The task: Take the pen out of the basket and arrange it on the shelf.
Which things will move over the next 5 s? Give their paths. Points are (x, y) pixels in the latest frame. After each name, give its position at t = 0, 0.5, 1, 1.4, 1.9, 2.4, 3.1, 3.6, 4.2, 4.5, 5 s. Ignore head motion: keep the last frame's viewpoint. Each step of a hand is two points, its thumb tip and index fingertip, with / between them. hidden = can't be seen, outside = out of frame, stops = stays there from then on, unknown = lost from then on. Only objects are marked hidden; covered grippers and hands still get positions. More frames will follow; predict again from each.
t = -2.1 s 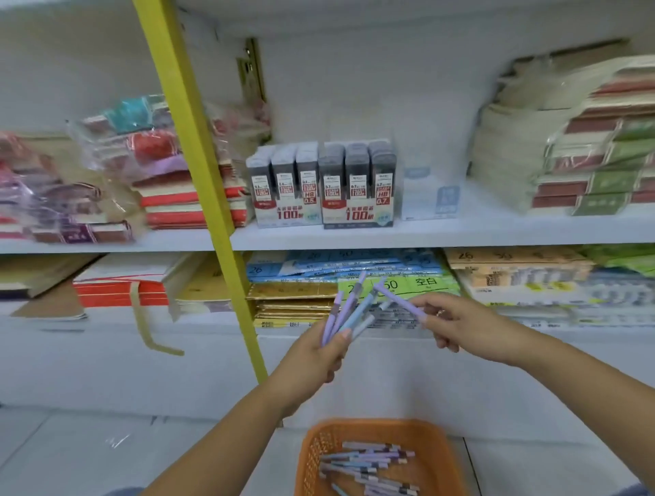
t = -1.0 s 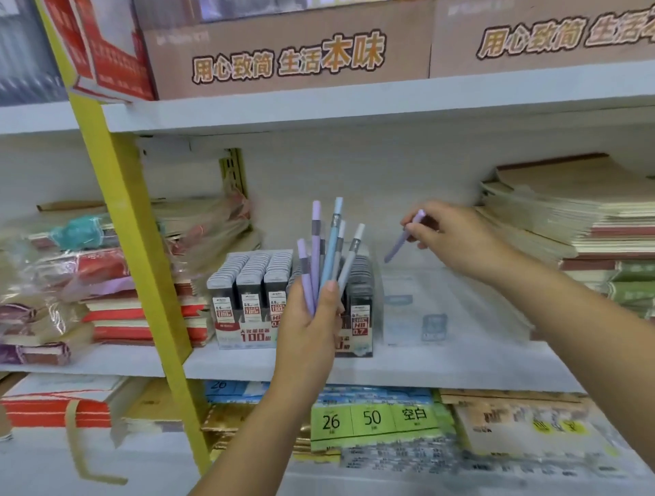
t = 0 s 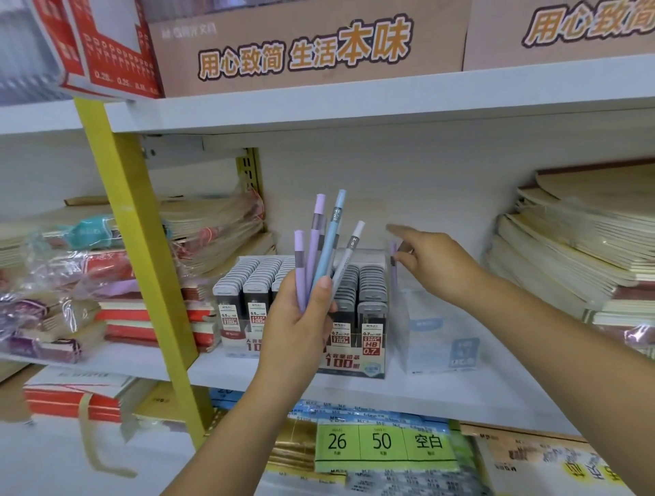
grey pen: (347, 258) (387, 285) (417, 259) (409, 266) (407, 263) (405, 267) (405, 273) (405, 273) (405, 273) (405, 273) hidden
grey pen: hidden hidden hidden hidden hidden hidden hidden hidden (419, 261) (414, 270) (407, 274)
light blue pen: (330, 237) (374, 260) (354, 260) (354, 260) (348, 263) (347, 264) (350, 267) (367, 275) (353, 264) stops
purple pen: (314, 240) (356, 263) (333, 261) (334, 261) (328, 262) (326, 265) (329, 269) (345, 274) (334, 266) stops
purple pen: (300, 270) (337, 292) (317, 291) (318, 290) (312, 293) (310, 295) (314, 300) (328, 304) (319, 295) stops
left hand: (325, 273)/(332, 281) (365, 301)/(373, 305) (344, 298)/(354, 306) (344, 298)/(354, 303) (337, 300)/(346, 303) (335, 303)/(342, 304) (339, 307)/(347, 310) (353, 314)/(362, 313) (342, 302)/(355, 304) (342, 304)/(355, 304) (337, 306)/(348, 303)
right hand: (397, 250)/(389, 231) (395, 257)/(398, 235) (420, 240)/(422, 223) (408, 248)/(411, 229) (407, 247)/(407, 229) (408, 252)/(405, 237) (450, 346)/(446, 311) (428, 286)/(427, 256) (425, 235)/(431, 219) (413, 250)/(420, 236) (408, 253)/(411, 243)

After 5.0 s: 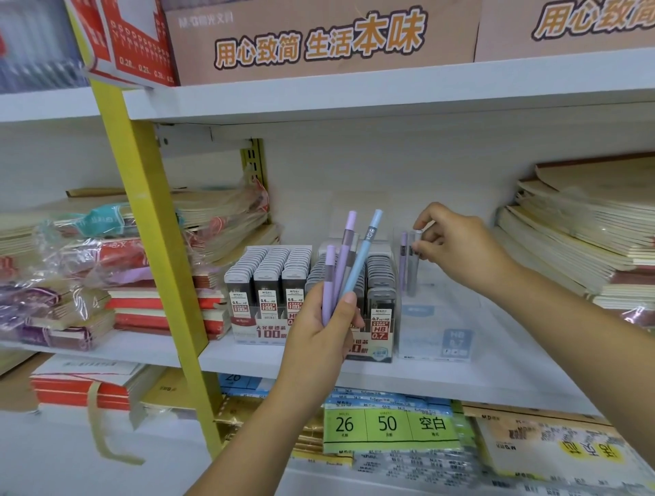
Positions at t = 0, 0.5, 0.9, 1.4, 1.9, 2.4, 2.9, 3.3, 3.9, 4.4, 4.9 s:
light blue pen: (362, 254) (384, 262) (435, 227) (423, 257) (420, 263) stops
grey pen: hidden (359, 268) (362, 262) (354, 260) (356, 263) (391, 259) (420, 267) (434, 249) (430, 259) (430, 266) (430, 266)
purple pen: (344, 256) (355, 253) (357, 251) (348, 254) (351, 254) (373, 256) (362, 258) (362, 257) (361, 258) (367, 259) (434, 223)
purple pen: (329, 283) (339, 283) (338, 280) (330, 281) (331, 283) (347, 282) (339, 286) (340, 285) (339, 285) (343, 286) (347, 286)
left hand: (349, 291)/(359, 288) (364, 294)/(373, 290) (355, 284)/(372, 279) (344, 287)/(361, 288) (348, 289)/(363, 280) (364, 292)/(381, 293) (353, 293)/(372, 287) (352, 293)/(372, 287) (351, 293)/(371, 286) (357, 293)/(378, 288) (357, 292)/(378, 287)
right hand: (414, 242)/(418, 232) (418, 240)/(405, 222) (455, 199)/(472, 182) (427, 244)/(427, 227) (430, 246)/(425, 225) (407, 232)/(404, 218) (420, 250)/(419, 239) (435, 228)/(437, 213) (429, 239)/(430, 226) (430, 232)/(427, 219) (458, 189)/(462, 176)

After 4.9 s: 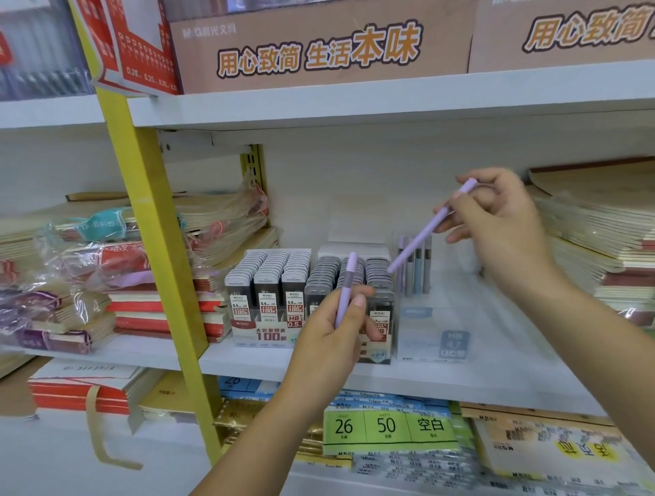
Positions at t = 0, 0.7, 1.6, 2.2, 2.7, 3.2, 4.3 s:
purple pen: (431, 227) (407, 262) hidden hidden hidden hidden hidden
purple pen: (346, 288) (332, 292) (381, 286) (409, 263) (403, 270) stops
left hand: (357, 295)/(377, 290) (341, 297)/(361, 294) (393, 294)/(411, 300) (395, 324)/(398, 308) (394, 324)/(398, 308) (371, 382)/(376, 358) outside
right hand: (454, 194)/(458, 182) (407, 245)/(411, 236) (382, 260)/(373, 243) (408, 249)/(413, 239) (405, 248)/(402, 241) (432, 319)/(418, 307) outside

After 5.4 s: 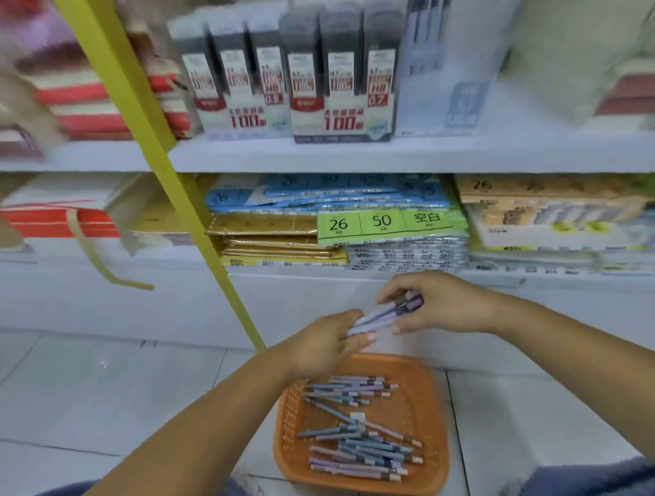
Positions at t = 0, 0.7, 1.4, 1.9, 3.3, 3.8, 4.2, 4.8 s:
pale pink pen: hidden hidden hidden hidden outside outside outside (461, 8)
purple pen: hidden (359, 74) outside outside outside (371, 0) (376, 1) outside
grey pen: hidden (349, 50) outside outside outside outside outside outside
left hand: (374, 333)/(364, 339) (373, 98)/(376, 113) outside/(369, 0) outside/(384, 18) (398, 3)/(412, 25) (374, 26)/(384, 54) (376, 25)/(388, 49) (381, 23)/(391, 49)
right hand: (390, 329)/(379, 306) outside outside outside outside outside outside outside

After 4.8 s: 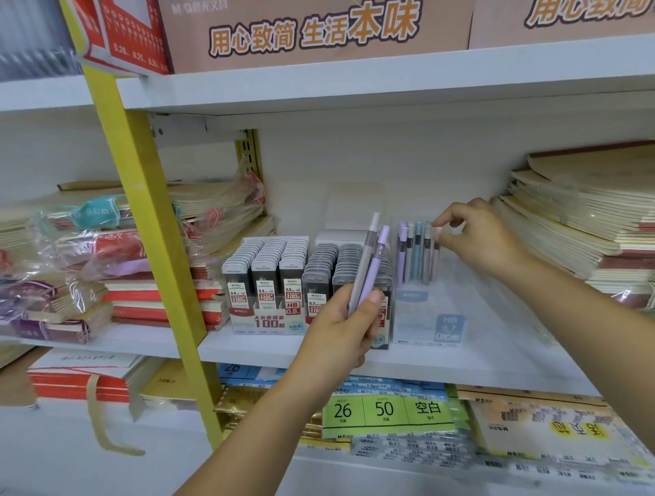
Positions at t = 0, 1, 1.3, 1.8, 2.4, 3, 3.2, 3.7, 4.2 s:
purple pen: (374, 266) (416, 249) (408, 254) (402, 261) stops
pale pink pen: hidden (364, 265) (362, 267) (367, 267) (418, 259) (433, 255) (432, 257) hidden hidden
grey pen: (363, 263) (354, 261) (352, 263) (358, 264) (373, 266) (366, 269) (366, 270) (381, 269) (456, 233)
left hand: (375, 292)/(384, 301) (359, 287)/(383, 302) (356, 289)/(379, 304) (362, 292)/(387, 302) (375, 297)/(397, 304) (369, 297)/(388, 313) (367, 299)/(387, 315) (379, 297)/(399, 311) (393, 293)/(387, 261)
right hand: (435, 233)/(433, 226) (423, 226)/(422, 216) (407, 237)/(410, 229) (402, 244)/(405, 236) (438, 212)/(448, 199) (429, 236)/(438, 224) (426, 235)/(437, 224) (423, 226)/(412, 228) (471, 201)/(474, 184)

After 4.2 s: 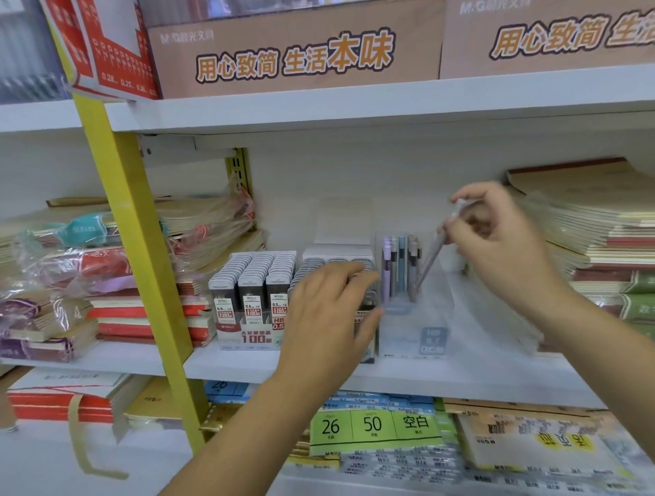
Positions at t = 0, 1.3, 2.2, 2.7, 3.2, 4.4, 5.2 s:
bunch of pastel pens: hidden hidden outside outside outside outside (294, 456)
grey pen: hidden hidden hidden hidden outside (376, 464) (414, 440)
left hand: (377, 307)/(371, 275) (367, 349)/(376, 324) outside outside outside outside (300, 489)/(301, 472)
right hand: (449, 218)/(450, 202) (461, 299)/(458, 278) outside outside outside outside (429, 438)/(422, 423)

